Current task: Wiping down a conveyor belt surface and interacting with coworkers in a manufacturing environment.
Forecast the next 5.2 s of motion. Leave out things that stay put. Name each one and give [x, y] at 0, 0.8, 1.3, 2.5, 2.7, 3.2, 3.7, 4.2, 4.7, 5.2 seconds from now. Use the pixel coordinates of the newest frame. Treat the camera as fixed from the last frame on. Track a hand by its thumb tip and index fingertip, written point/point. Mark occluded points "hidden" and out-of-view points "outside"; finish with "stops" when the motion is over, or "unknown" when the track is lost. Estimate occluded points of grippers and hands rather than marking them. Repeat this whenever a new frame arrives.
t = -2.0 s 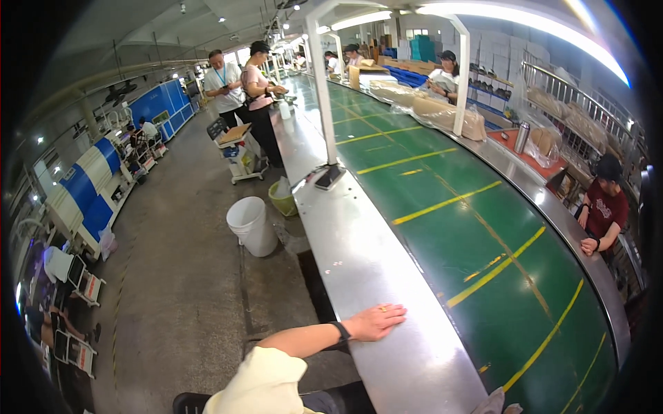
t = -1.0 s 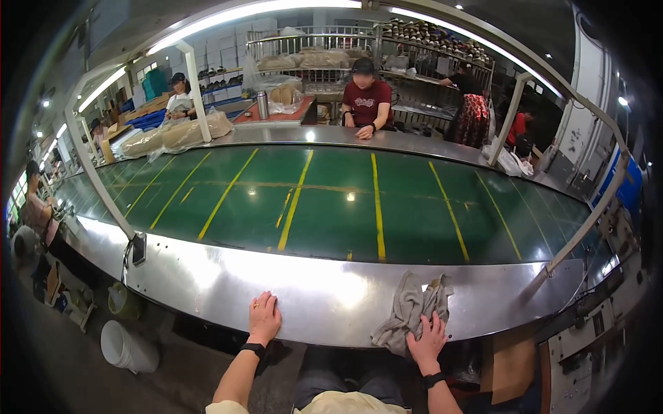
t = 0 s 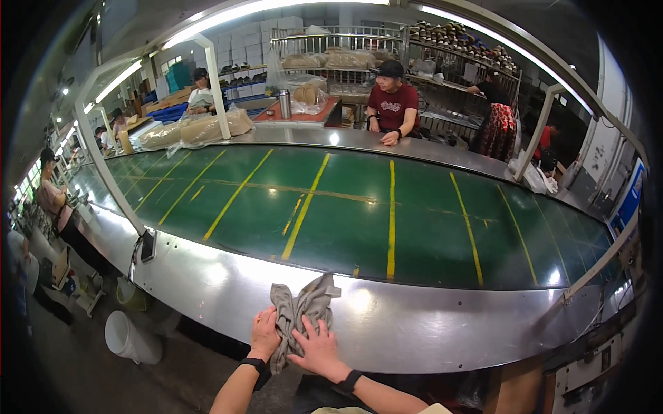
gray cleaning cloth: [300, 313] [298, 317] [302, 314] [291, 310] [300, 310] [282, 308] [300, 316] [300, 316] [305, 308] [316, 305]
left hand: [276, 325]/[278, 312] [285, 320]/[285, 306] [286, 320]/[284, 307] [268, 323]/[271, 310] [270, 326]/[272, 313] [260, 319]/[258, 306] [267, 330]/[263, 315] [289, 397]/[288, 388] [278, 403]/[278, 402] [287, 405]/[285, 401]
right hand: [294, 356]/[297, 331] [299, 348]/[303, 326] [303, 349]/[307, 325] [289, 349]/[292, 327] [292, 353]/[295, 329] [285, 347]/[287, 326] [304, 341]/[307, 319] [311, 335]/[312, 313] [314, 321]/[315, 301] [328, 315]/[326, 297]

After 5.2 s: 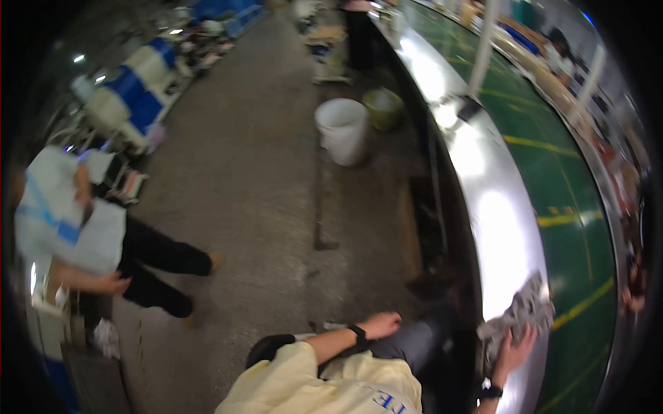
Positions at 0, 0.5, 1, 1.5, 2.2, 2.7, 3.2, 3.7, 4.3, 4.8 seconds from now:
gray cleaning cloth: [518, 318] [519, 312] [519, 306] [517, 309] [515, 311] [512, 310] [513, 309] [516, 307] [522, 309] [530, 301]
left hand: [397, 325]/[399, 321] [397, 316]/[393, 313] [406, 300]/[402, 298] [434, 340]/[437, 336] [436, 341]/[438, 337] [435, 341]/[439, 336] [437, 341]/[439, 337] [434, 336]/[435, 333] [408, 276]/[415, 264] [393, 286]/[398, 280]
right hand: [511, 333]/[528, 325] [508, 320]/[527, 317] [506, 320]/[524, 315] [501, 325]/[521, 318] [504, 323]/[524, 317] [501, 326]/[521, 318] [502, 326]/[522, 318] [502, 323]/[521, 316] [503, 318]/[524, 302] [482, 320]/[500, 306]

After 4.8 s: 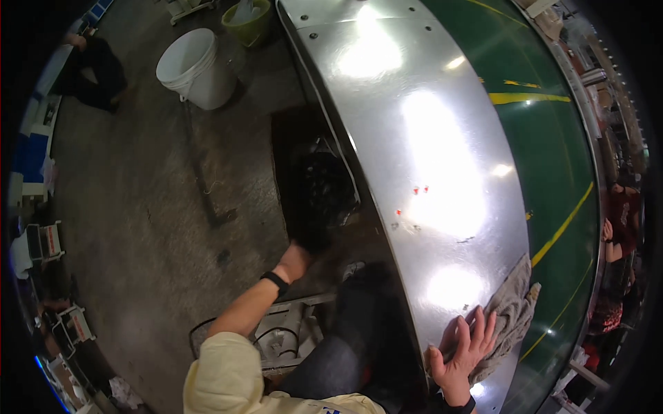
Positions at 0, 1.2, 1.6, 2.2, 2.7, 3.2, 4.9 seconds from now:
gray cleaning cloth: [506, 314] hidden hidden [509, 312] [506, 335] [506, 335] hidden
clear plastic bag of buns: hidden hidden hidden [284, 225] [395, 404] [586, 280] [594, 222]
open cardboard box: [319, 186] [304, 203] [304, 203] [304, 203] hidden hidden hidden
left hand: [311, 261]/[316, 249] [297, 223]/[292, 219] [305, 230]/[303, 221] [255, 222]/[257, 227] outside [611, 248]/[613, 254] [578, 231]/[582, 212]

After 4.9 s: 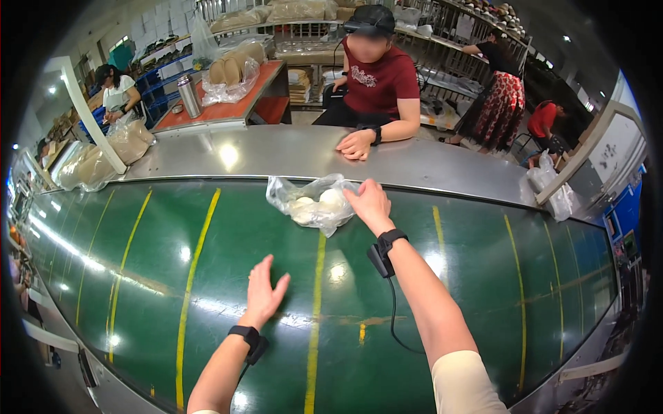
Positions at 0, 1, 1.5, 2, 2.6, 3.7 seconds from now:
clear plastic bag of buns: [314, 204] [301, 211] [315, 214] [311, 214] [317, 219] [308, 217]
left hand: [287, 280]/[269, 257] [308, 247]/[308, 231] [310, 228]/[304, 228] [296, 226]/[300, 209] [299, 220]/[308, 205] [296, 222]/[290, 215]
right hand: [348, 197]/[358, 189] [332, 202]/[340, 200] [355, 205]/[348, 207] [343, 221]/[340, 206] [349, 218]/[348, 209] [321, 223]/[314, 211]

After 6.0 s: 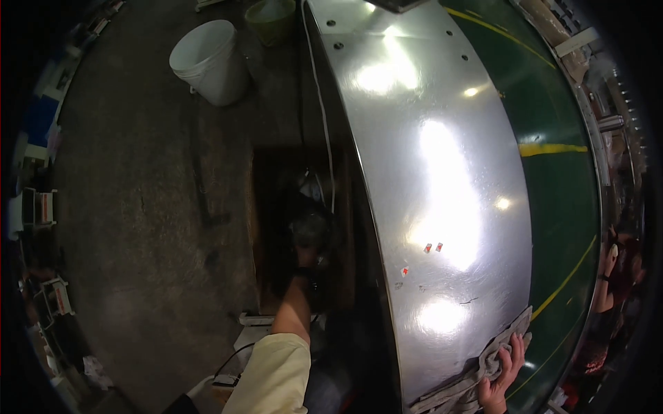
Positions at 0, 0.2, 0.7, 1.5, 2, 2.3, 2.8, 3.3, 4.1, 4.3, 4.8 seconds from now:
gray cleaning cloth: [487, 367] [478, 354] [470, 342] [447, 386] [457, 376] [496, 396] [551, 244] [581, 232] [531, 381] [562, 239] [552, 267]
left hand: [322, 238]/[317, 227] [316, 244]/[316, 233] [238, 217]/[233, 201] [301, 291]/[312, 272] [441, 309]/[454, 298] [491, 259]/[506, 239] [502, 249]/[511, 216] [513, 230]/[517, 197] [492, 207]/[493, 177] [492, 214]/[494, 185] [477, 201]/[489, 186]
right hand: [483, 377]/[504, 349] [473, 366]/[492, 340] [461, 343]/[493, 322] [430, 395]/[459, 382] [474, 381]/[489, 371] [486, 412]/outside [533, 254]/[548, 243] [574, 244]/[578, 237] [525, 372]/[533, 371] [540, 256]/[552, 240] [535, 291]/[548, 274]

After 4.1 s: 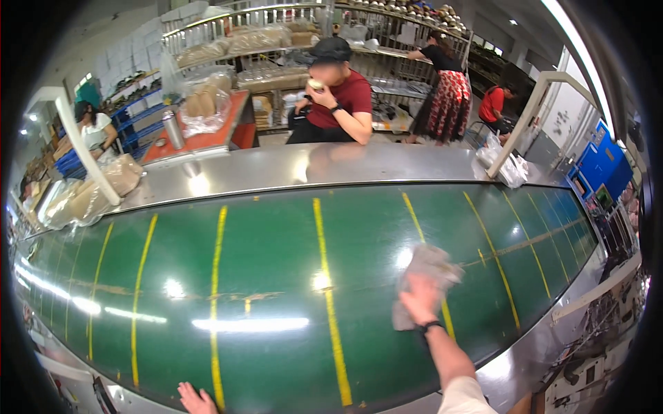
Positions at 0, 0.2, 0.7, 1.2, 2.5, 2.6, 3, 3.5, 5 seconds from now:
gray cleaning cloth: [426, 282] [235, 304] [253, 330] [507, 310] [457, 206] [499, 226] [523, 302] [343, 303] [480, 299]
left hand: [203, 390]/[187, 382] [209, 389]/[192, 381] [204, 393]/[194, 383] [297, 399]/[284, 389] [363, 338]/[350, 321] [362, 341]/[348, 325] [366, 334]/[350, 320] [347, 339]/[330, 326] [335, 340]/[319, 324]
right hand: [407, 298]/[412, 281] [244, 342]/[233, 323] [274, 350]/[260, 334] [498, 320]/[506, 309] [459, 221]/[461, 206] [495, 236]/[501, 225] [510, 306]/[521, 293] [354, 329]/[338, 321] [471, 327]/[473, 314]

